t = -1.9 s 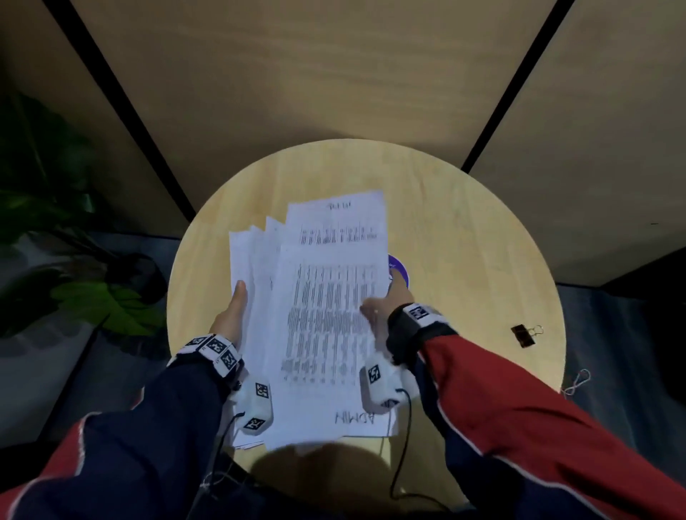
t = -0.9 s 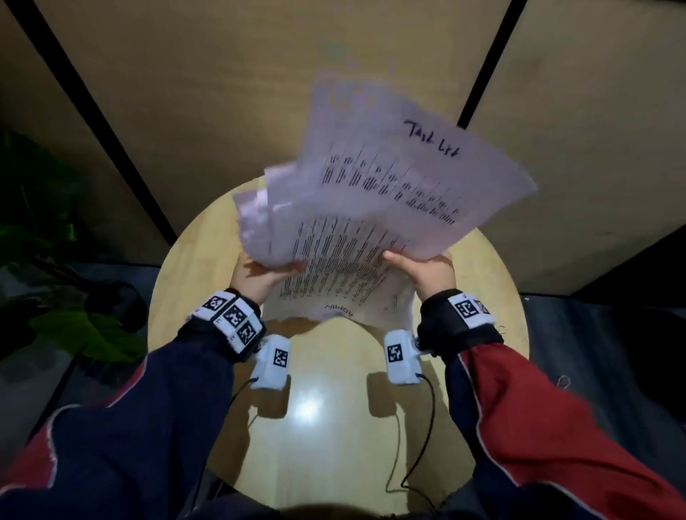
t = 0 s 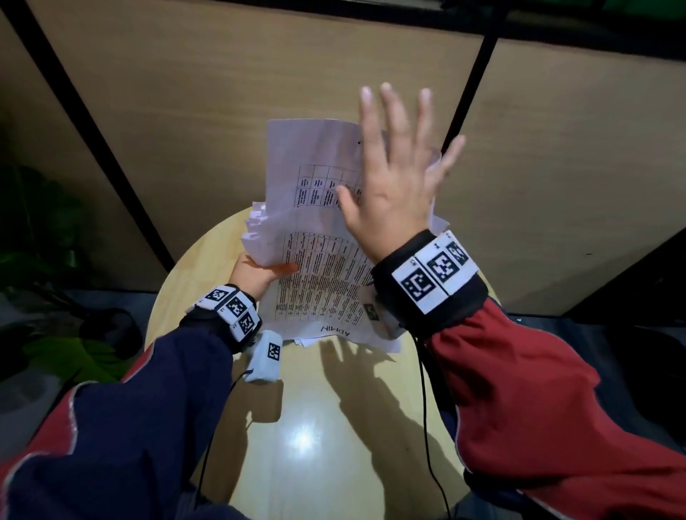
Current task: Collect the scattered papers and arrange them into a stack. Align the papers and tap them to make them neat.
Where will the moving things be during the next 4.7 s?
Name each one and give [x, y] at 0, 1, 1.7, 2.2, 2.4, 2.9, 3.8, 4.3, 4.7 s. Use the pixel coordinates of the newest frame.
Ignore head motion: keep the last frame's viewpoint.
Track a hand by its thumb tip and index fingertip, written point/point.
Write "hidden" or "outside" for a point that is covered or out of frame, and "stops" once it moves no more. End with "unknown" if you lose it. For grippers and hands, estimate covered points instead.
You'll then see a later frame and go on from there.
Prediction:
stack of printed papers: [322, 252] [330, 269] [339, 273] [339, 281] [341, 283] [339, 285] [337, 292] [338, 297] [338, 298]
left hand: [298, 270]/[289, 246] [299, 261]/[290, 245] [301, 272]/[298, 264] [311, 264]/[292, 236] [301, 241]/[286, 222] [277, 240]/[280, 224] [275, 234]/[272, 214] [278, 229]/[273, 207] [310, 277]/[283, 217]
right hand: [343, 190]/[369, 94] [367, 258]/[378, 249] [373, 270]/[382, 265] [389, 243]/[401, 237] [420, 221]/[412, 231] [421, 219]/[415, 231] [418, 220]/[420, 214] [385, 237]/[406, 217] [386, 257]/[398, 242]

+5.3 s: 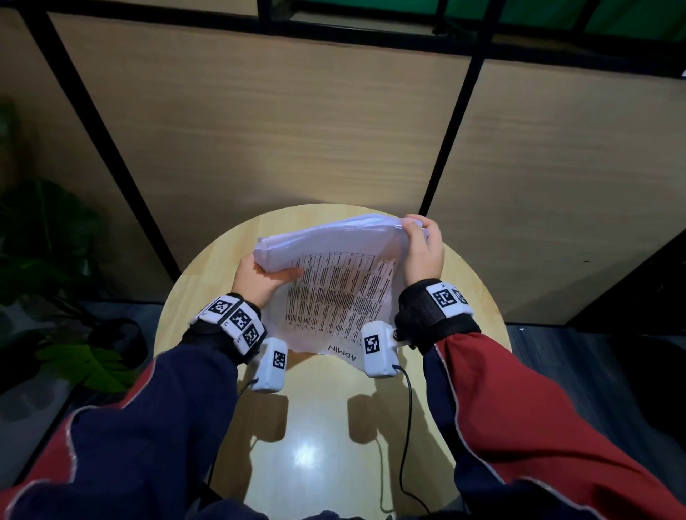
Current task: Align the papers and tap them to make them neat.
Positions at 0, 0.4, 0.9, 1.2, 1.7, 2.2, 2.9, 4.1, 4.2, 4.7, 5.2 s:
stack of printed papers: [338, 287] [336, 289] [340, 261] [349, 284] [347, 276] [344, 302] [344, 351] [347, 343] [344, 343] [336, 358] [327, 357]
left hand: [302, 272]/[291, 247] [300, 265]/[287, 242] [306, 242]/[290, 229] [318, 291]/[310, 280] [311, 270]/[294, 257] [308, 328]/[292, 314] [310, 366]/[296, 364] [284, 352]/[277, 352] [278, 355]/[265, 346] [275, 369]/[259, 348] [266, 364]/[253, 337]
right hand: [405, 219]/[403, 217] [395, 233]/[410, 220] [386, 244]/[392, 242] [372, 291]/[385, 279] [380, 276]/[392, 275] [376, 314]/[386, 314] [382, 357]/[389, 341] [407, 349]/[410, 337] [411, 358]/[415, 342] [412, 350]/[412, 354] [401, 351]/[401, 336]

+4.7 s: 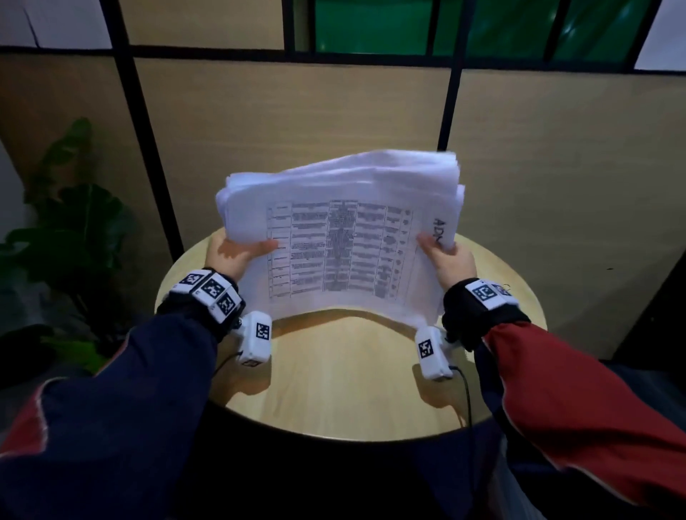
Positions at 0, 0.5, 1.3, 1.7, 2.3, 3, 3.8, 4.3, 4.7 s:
stack of printed papers: [341, 240] [333, 247] [333, 252] [328, 261] [344, 207] [340, 249] [337, 211] [356, 223] [359, 227]
left hand: [279, 242]/[265, 229] [270, 247]/[260, 225] [268, 253]/[263, 234] [263, 256]/[262, 239] [278, 206]/[269, 203] [324, 220]/[293, 130] [297, 209]/[282, 207] [314, 181]/[296, 164] [330, 151]/[306, 133]
right hand: [419, 232]/[420, 245] [407, 237]/[406, 224] [425, 201]/[438, 166] [417, 223]/[447, 202] [428, 192]/[424, 212] [409, 206]/[397, 209] [398, 268]/[452, 270] [404, 223]/[417, 207] [410, 175]/[426, 156]

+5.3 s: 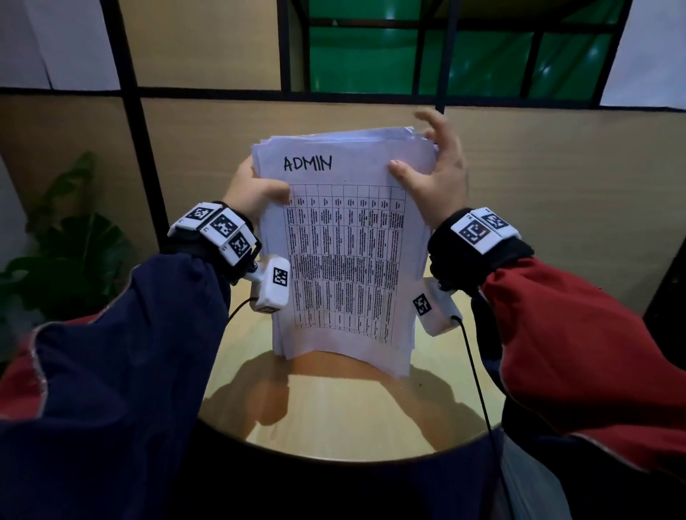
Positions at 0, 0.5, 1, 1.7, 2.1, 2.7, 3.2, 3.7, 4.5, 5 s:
stack of printed papers: [343, 253] [343, 254] [340, 253] [338, 255] [338, 257] [342, 255] [336, 253] [337, 250] [339, 255] [342, 276]
left hand: [292, 198]/[293, 168] [304, 176]/[285, 158] [318, 168]/[291, 127] [299, 170]/[283, 138] [297, 169]/[280, 135] [316, 223]/[299, 207] [306, 223]/[293, 212] [326, 217]/[326, 197] [279, 254]/[268, 239] [273, 232]/[257, 228]
right hand: [393, 162]/[412, 120] [407, 136]/[423, 144] [375, 160]/[393, 124] [390, 144]/[395, 142] [399, 138]/[403, 127] [380, 208]/[392, 201] [369, 223]/[378, 211] [360, 221]/[370, 221] [404, 252]/[411, 251] [413, 242]/[424, 244]

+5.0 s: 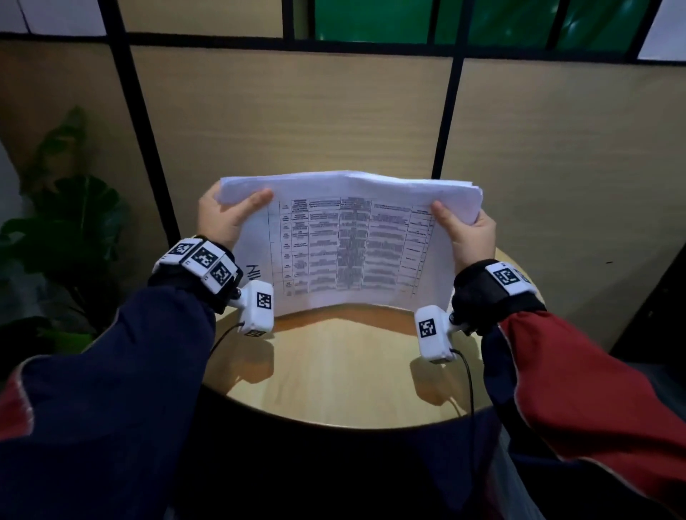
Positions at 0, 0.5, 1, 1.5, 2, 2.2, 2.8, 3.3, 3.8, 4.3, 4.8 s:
stack of printed papers: [350, 241] [350, 253] [350, 260] [357, 246] [356, 254] [358, 244] [346, 197] [356, 214] [358, 214] [351, 225] [352, 212]
left hand: [276, 191]/[258, 186] [276, 186]/[266, 186] [281, 224]/[257, 210] [292, 240]/[280, 220] [285, 278]/[286, 250] [278, 219]/[235, 175] [307, 197]/[293, 193] [328, 224]/[315, 197] [326, 223]/[316, 217] [317, 194]/[317, 187] [278, 202]/[271, 196]
right hand: [428, 205]/[440, 207] [437, 198]/[440, 194] [420, 240]/[434, 223] [418, 239]/[431, 232] [419, 256]/[426, 246] [427, 221]/[438, 214] [422, 184]/[494, 156] [395, 195]/[404, 176] [393, 211]/[403, 195] [384, 198]/[397, 195] [437, 202]/[447, 195]

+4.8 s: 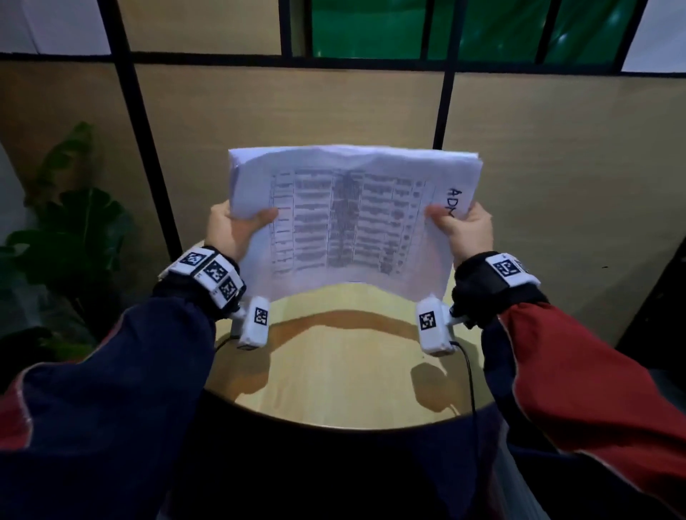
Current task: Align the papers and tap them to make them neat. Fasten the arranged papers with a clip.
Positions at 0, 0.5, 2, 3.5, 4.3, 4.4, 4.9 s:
stack of printed papers: [347, 220] [342, 252] [348, 225] [350, 221] [354, 253] [353, 253] [347, 255]
black binder clip: hidden hidden hidden hidden [467, 287] [467, 287] [442, 294]
left hand: [276, 211]/[270, 205] [278, 223]/[232, 193] [313, 129]/[301, 136] [321, 226]/[311, 210] [321, 246]/[321, 231] [320, 246]/[320, 231] [316, 248]/[314, 232]
right hand: [428, 210]/[438, 202] [431, 223]/[433, 224] [422, 121]/[425, 125] [400, 196]/[394, 199] unknown

